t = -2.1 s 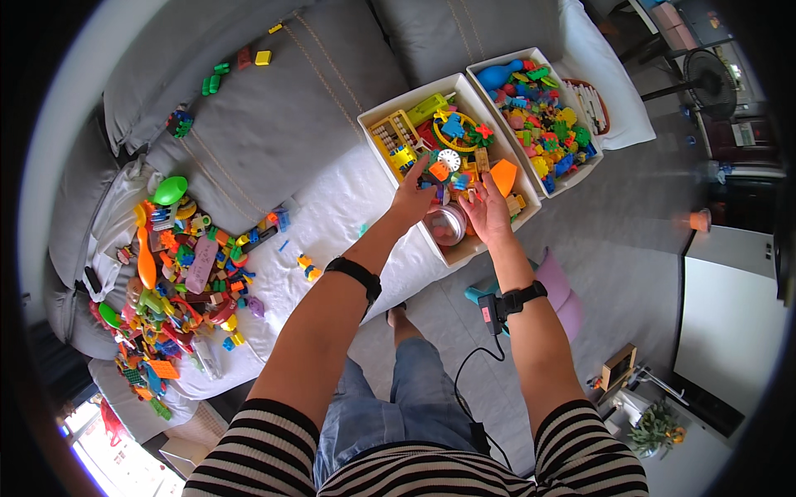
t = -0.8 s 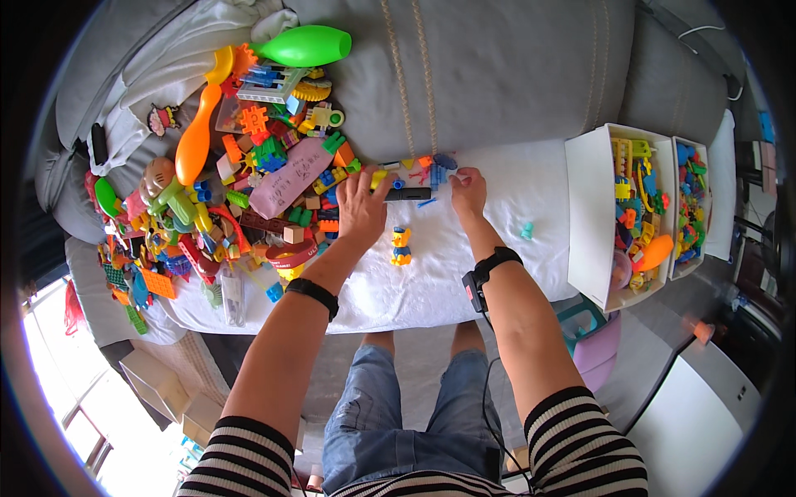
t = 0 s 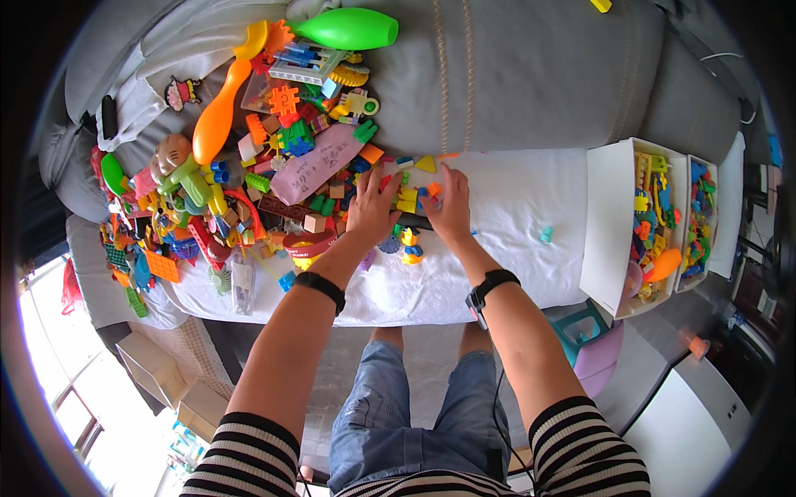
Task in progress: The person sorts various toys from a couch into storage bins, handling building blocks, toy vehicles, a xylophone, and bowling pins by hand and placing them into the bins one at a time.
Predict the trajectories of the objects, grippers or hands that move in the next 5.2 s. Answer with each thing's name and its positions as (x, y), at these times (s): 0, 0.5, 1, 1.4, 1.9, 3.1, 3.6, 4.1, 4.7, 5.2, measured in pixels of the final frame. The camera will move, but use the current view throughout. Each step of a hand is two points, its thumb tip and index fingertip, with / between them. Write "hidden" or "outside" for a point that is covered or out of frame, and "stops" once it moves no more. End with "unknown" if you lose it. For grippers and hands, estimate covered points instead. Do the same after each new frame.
black toy stick: (414, 220) (414, 220) (414, 220) (414, 220) (414, 220) (408, 218) (427, 208) (545, 226) (660, 237) (668, 256)
gray round toy disc: (389, 244) (389, 244) hidden hidden hidden hidden (380, 226) (491, 221) (619, 194) hidden
handful of colorful building blocks: (415, 196) (408, 196) (469, 201) (605, 238) hidden hidden hidden hidden hidden hidden
left hand: (396, 212)/(400, 179) (402, 208)/(406, 174) (398, 198)/(404, 181) (552, 204)/(553, 189) (566, 221)/(564, 198) (394, 249)/(405, 222) (393, 230)/(392, 214) (491, 224)/(488, 214) (586, 223)/(581, 201) (430, 256)/(427, 233)
right hand: (425, 196)/(435, 167) (422, 202)/(422, 179) (449, 200)/(451, 188) (575, 214)/(573, 206) (612, 222)/(603, 209) (434, 235)/(431, 211) (436, 226)/(436, 216) (512, 240)/(505, 229) (606, 242)/(617, 230) (454, 263)/(457, 234)

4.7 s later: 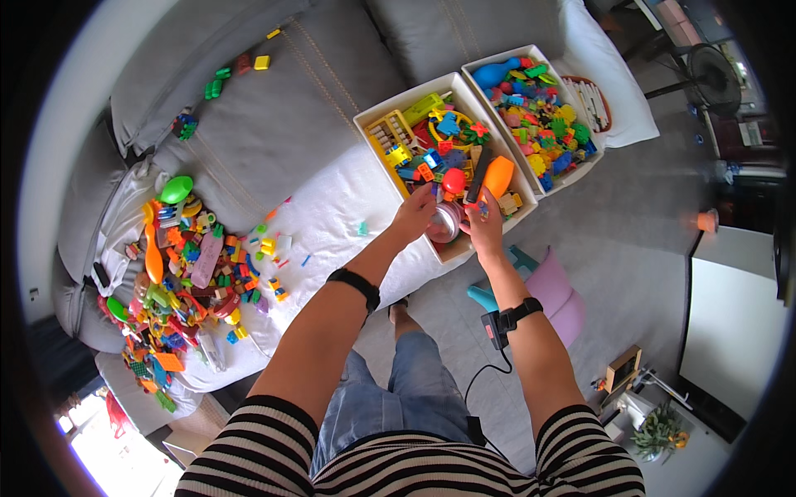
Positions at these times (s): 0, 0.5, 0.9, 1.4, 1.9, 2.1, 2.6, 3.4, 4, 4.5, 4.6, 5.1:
yellow and blue toy figure: (277, 290) (277, 290) (298, 298) (293, 283) (388, 225) (450, 171) hidden hidden hidden hidden hidden hidden
small purple toy: (262, 303) (262, 303) (279, 306) (263, 306) (344, 241) (417, 178) hidden hidden hidden hidden hidden hidden
red toy piece with white lettering: (224, 308) (224, 308) (224, 308) (224, 308) (224, 308) (224, 308) (224, 308) hidden hidden hidden hidden (269, 316)
small blue and orange toy car: hidden hidden hidden hidden hidden hidden hidden hidden (294, 269) (311, 268) (309, 276) (309, 268)
tan wooden block: (228, 296) (228, 296) (228, 296) (228, 296) (228, 296) (228, 296) (228, 296) (228, 296) hidden hidden hidden (251, 306)
left hand: (433, 202)/(429, 186) (337, 289)/(328, 273) (318, 308)/(304, 282) (312, 299)/(308, 285) (390, 240)/(388, 221) (432, 190)/(433, 166) (385, 220)/(385, 191) (285, 306)/(277, 284) (286, 295)/(291, 284) (291, 300)/(292, 283) (289, 300)/(290, 279) (291, 301)/(283, 286)
right hand: (465, 206)/(478, 189) (348, 286)/(341, 264) (326, 299)/(313, 269) (322, 288)/(317, 256) (398, 233)/(420, 200) (440, 183)/(460, 160) (397, 192)/(400, 176) (307, 276)/(288, 260) (304, 268)/(287, 257) (313, 277)/(302, 257) (315, 281)/(301, 266) (307, 276)/(302, 262)

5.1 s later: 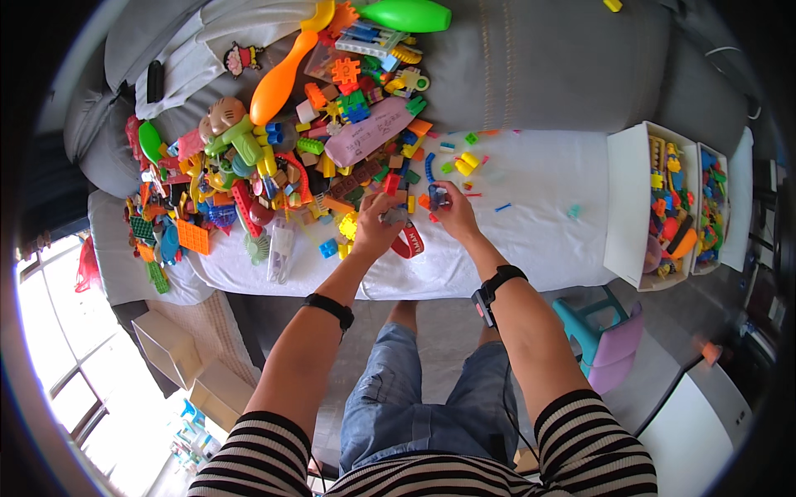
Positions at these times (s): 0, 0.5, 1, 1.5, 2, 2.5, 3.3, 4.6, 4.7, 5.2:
red toy piece with white lettering: (408, 240) (412, 196) (412, 196) (412, 196) (417, 211) (436, 206) (467, 203) hidden hidden hidden
small blue and orange toy car: (438, 198) (473, 198) (624, 209) hidden hidden hidden hidden hidden hidden hidden
tan wooden block: (393, 216) (528, 201) (643, 193) hidden hidden hidden hidden hidden hidden hidden
bunch of red and teal blocks: (392, 184) (392, 184) (392, 184) (392, 184) (392, 184) (397, 201) (408, 201) hidden hidden hidden
left hand: (400, 226)/(401, 204) (433, 206)/(442, 195) (604, 196)/(603, 168) (543, 203)/(549, 175) (395, 231)/(394, 194) (407, 233)/(417, 204) (417, 210)/(410, 197) (569, 197)/(574, 168) (522, 210)/(527, 184) (432, 220)/(427, 187)
right hand: (429, 205)/(431, 187) (457, 201)/(461, 186) (620, 206)/(625, 197) (589, 193)/(587, 182) (420, 231)/(425, 189) (450, 227)/(455, 190) (451, 214)/(461, 188) (603, 189)/(603, 180) (549, 200)/(551, 187) (453, 198)/(450, 164)

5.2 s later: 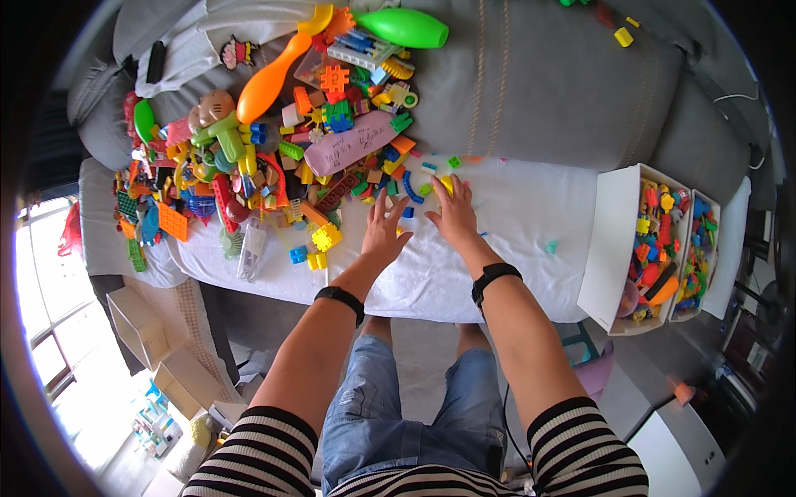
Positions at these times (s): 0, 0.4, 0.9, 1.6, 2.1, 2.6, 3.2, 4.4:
yellow building block: (445, 184) (425, 187) (505, 211) (679, 240) (679, 240) hidden hidden hidden
small blue block: (407, 212) (391, 204) (477, 201) hidden hidden hidden hidden hidden
bunch of small green and pastel pieces: hidden hidden hidden hidden (450, 158) (450, 158) (426, 166) (429, 196)
handful of small orange and mixed blocks: hidden hidden hidden hidden hidden (386, 176) (391, 175) (392, 196)
left hand: (406, 234)/(405, 200) (409, 221)/(408, 204) (448, 215)/(442, 204) (592, 212)/(604, 193) (437, 236)/(442, 204) (400, 233)/(411, 205) (400, 213)/(408, 179) (394, 205)/(401, 191)
right hand: (430, 215)/(431, 180) (431, 206)/(427, 189) (468, 208)/(470, 201) (625, 235)/(626, 228) (450, 240)/(466, 207) (421, 225)/(425, 201) (417, 190)/(437, 166) (426, 204)/(429, 192)

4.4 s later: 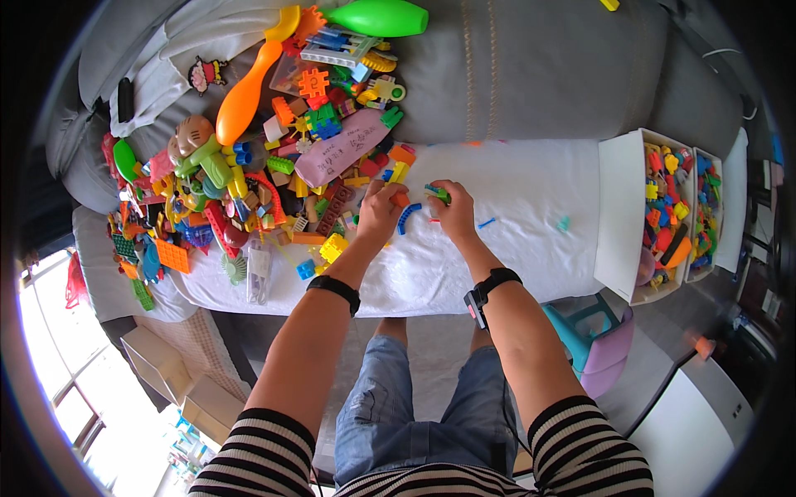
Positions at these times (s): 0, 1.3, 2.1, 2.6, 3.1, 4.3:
bunch of blue, green and red pieces: hidden hidden (386, 199) (387, 203) (389, 209) (468, 192)
dark blue peg piece: hidden hidden hidden (418, 218) (417, 217) (499, 200)
left hand: (399, 207)/(405, 192) (582, 239)/(602, 229) (397, 252)/(397, 213) (401, 234)/(402, 198) (389, 218)/(389, 200) (489, 192)/(479, 176)
right hand: (432, 200)/(433, 188) (613, 249)/(621, 236) (432, 234)/(440, 196) (430, 218)/(423, 203) (425, 219)/(424, 211) (495, 201)/(487, 202)

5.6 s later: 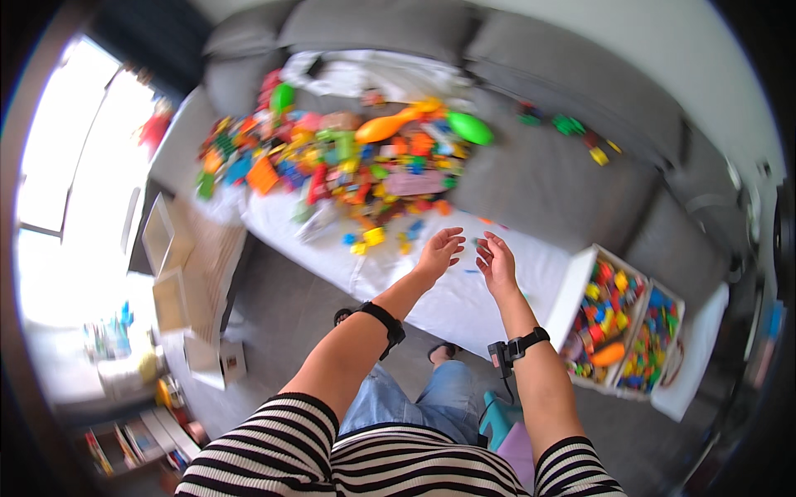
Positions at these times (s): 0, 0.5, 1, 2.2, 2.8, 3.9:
empty white storage bin: (178, 302) (178, 302) (206, 307) (392, 263) (537, 309) (524, 282)
left hand: (458, 239)/(462, 230) (268, 284)/(272, 280) (256, 331)/(260, 334) (343, 238)/(343, 235) (480, 302)/(484, 288) (467, 293)/(478, 279)
right hand: (490, 238)/(485, 233) (281, 256)/(283, 258) (244, 307)/(256, 302) (455, 290)/(492, 284) (536, 370)/(559, 347) (525, 318)/(544, 298)

